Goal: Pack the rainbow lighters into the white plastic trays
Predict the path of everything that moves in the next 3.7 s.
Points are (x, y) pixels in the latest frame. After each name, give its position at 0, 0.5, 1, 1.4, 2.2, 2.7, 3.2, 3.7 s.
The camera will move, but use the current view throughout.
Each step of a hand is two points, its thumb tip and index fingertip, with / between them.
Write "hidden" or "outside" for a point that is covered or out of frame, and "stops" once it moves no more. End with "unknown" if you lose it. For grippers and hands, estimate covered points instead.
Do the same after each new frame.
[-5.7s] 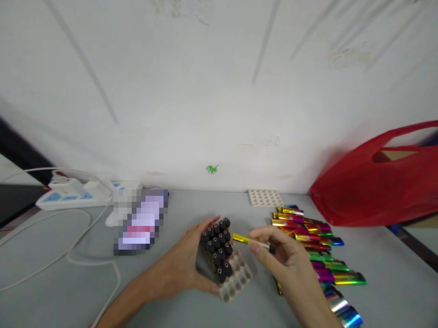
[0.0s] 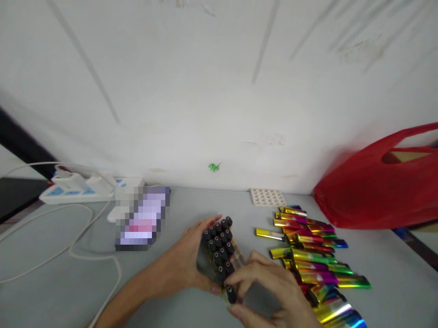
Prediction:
gold and silver lighter: (231, 292) (216, 289) stops
green and gold lighter: (284, 253) (284, 253) (284, 253) (284, 253) (278, 250) (258, 261) (256, 272) (253, 248)
right hand: (233, 307)/(227, 289) (252, 261)/(247, 269) (251, 269)/(242, 264) (251, 276)/(241, 272) (270, 283)/(262, 256) (259, 267)/(263, 246) (256, 267)/(255, 248) (265, 256)/(256, 256)

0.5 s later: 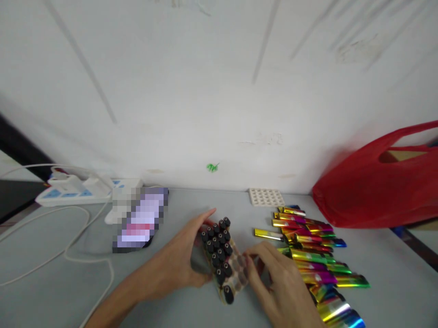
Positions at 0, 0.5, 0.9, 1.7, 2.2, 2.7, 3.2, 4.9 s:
green and gold lighter: (285, 251) (285, 251) (285, 251) (277, 250) (256, 261) (255, 273) (252, 249) (263, 239)
left hand: (217, 280)/(217, 212) (209, 266)/(217, 216) (219, 253)/(220, 215) (218, 258)/(218, 215) (216, 258)/(219, 216) (216, 257)/(218, 218) (216, 255)/(220, 218) (197, 218)/(219, 207)
right hand: (250, 261)/(245, 270) (250, 270)/(241, 265) (250, 277)/(240, 273) (269, 284)/(260, 256) (258, 267)/(262, 246) (255, 267)/(253, 248) (263, 256)/(255, 256) (260, 223)/(266, 257)

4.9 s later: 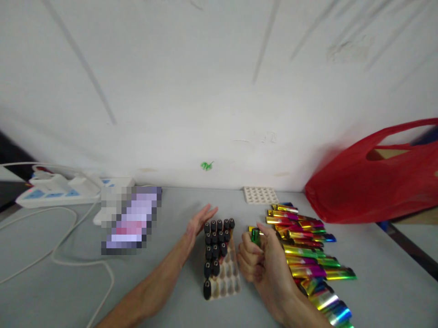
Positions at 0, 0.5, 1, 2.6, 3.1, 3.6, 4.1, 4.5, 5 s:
green and gold lighter: (255, 238) (249, 246) (247, 246) (250, 247) (237, 241) (234, 245) stops
gold and silver lighter: (261, 231) (261, 231) (261, 231) hidden hidden hidden hidden (259, 232) (252, 227)
left hand: (190, 219)/(213, 207) (200, 219)/(224, 214) (204, 220)/(220, 213) (193, 224)/(208, 210) stops
right hand: (252, 223)/(259, 256) (245, 228)/(249, 261) (245, 229)/(249, 263) (251, 222)/(243, 232) (234, 237)/(242, 237) (227, 248)/(237, 248) (224, 250)/(233, 245) (253, 237)/(250, 232) (248, 230)/(249, 233)

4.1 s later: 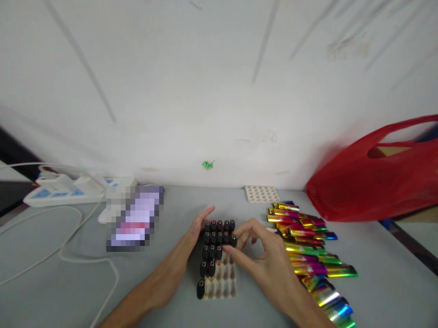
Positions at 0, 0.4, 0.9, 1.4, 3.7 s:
gold and silver lighter: hidden (260, 230) (253, 225) (254, 220) (260, 237)
right hand: (225, 247)/(234, 242) (254, 234)/(251, 229) (249, 228)/(250, 231) (257, 214)/(248, 210) (257, 227)/(260, 252)

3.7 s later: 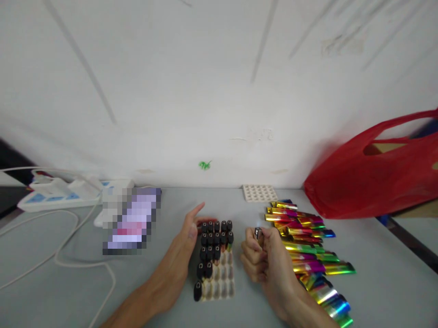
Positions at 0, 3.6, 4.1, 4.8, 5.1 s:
gold and silver lighter: (258, 236) (224, 253) stops
red and gold lighter: hidden hidden (246, 230) (250, 234) (263, 226)
right hand: (254, 226)/(258, 251) (265, 229)/(260, 217) (249, 239)/(236, 235) (238, 228)/(242, 233) (252, 215)/(249, 223)

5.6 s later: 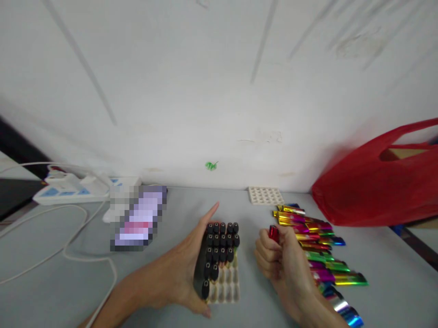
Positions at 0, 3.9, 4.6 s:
white plastic tray holding lighters: (222, 267) (225, 258) (227, 258)
red and gold lighter: (274, 235) (229, 261) (229, 261)
left hand: (219, 324)/(214, 207) (221, 313)/(218, 209) (223, 309)/(217, 211)
right hand: (268, 223)/(279, 252) (241, 255)/(234, 246) (258, 239)/(249, 220)

